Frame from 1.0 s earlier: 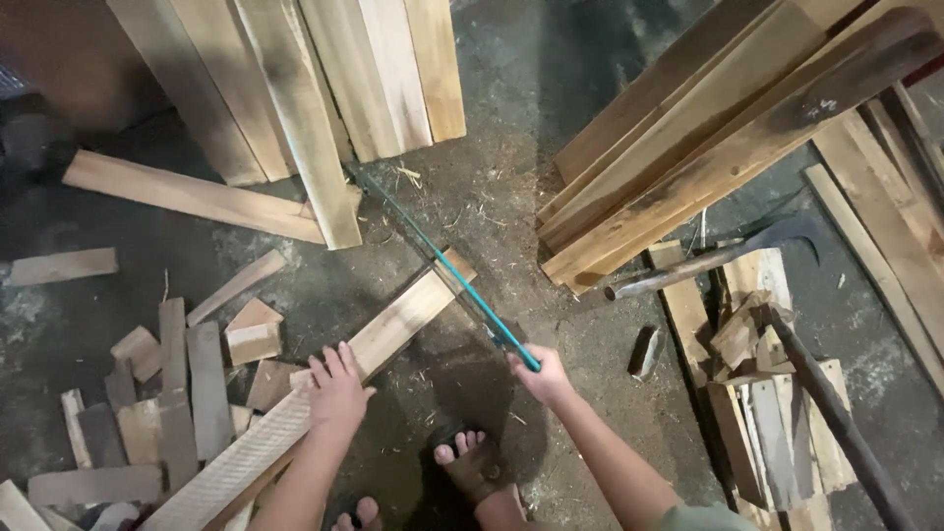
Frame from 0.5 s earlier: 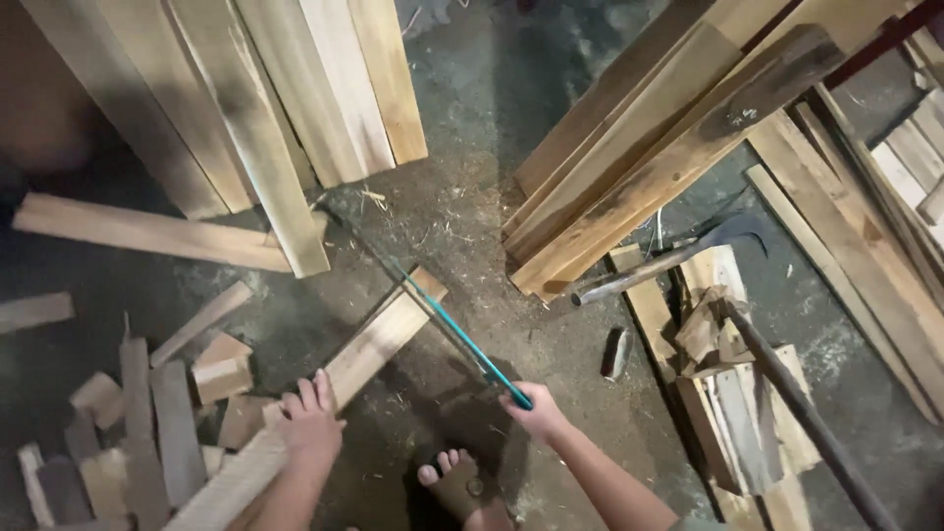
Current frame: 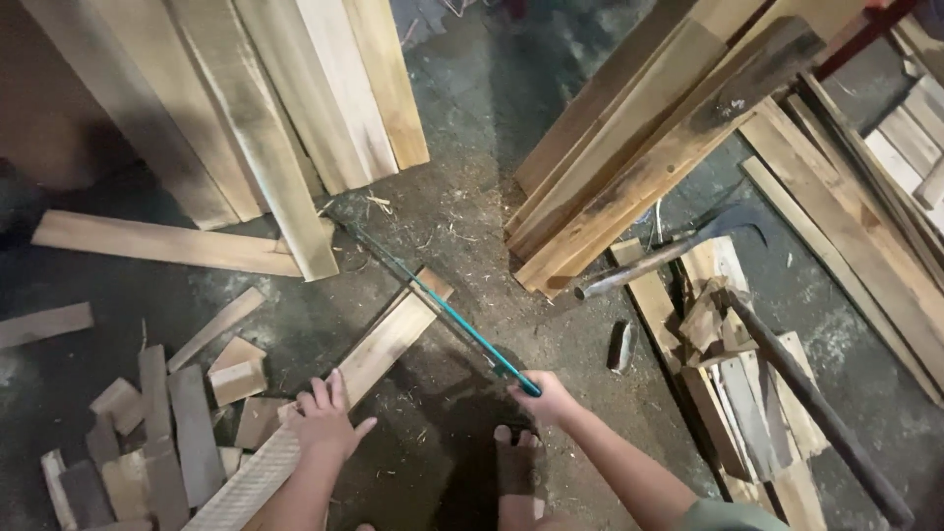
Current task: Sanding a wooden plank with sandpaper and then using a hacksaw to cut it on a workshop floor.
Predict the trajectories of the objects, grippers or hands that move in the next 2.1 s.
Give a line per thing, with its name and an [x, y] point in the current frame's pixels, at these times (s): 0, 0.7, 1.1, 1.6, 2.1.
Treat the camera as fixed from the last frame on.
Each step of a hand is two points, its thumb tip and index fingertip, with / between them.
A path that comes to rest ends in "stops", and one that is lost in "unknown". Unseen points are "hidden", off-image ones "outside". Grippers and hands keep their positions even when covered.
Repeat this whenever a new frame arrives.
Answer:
teal-framed hacksaw: [435, 299] [437, 310] [428, 303] [429, 294] [456, 318]
left hand: [377, 419]/[332, 371] [375, 421]/[333, 373] [361, 407]/[336, 372] stops
right hand: [510, 391]/[520, 397] [507, 410]/[518, 417] [498, 393]/[508, 398] [495, 379]/[505, 386] [528, 415]/[540, 421]

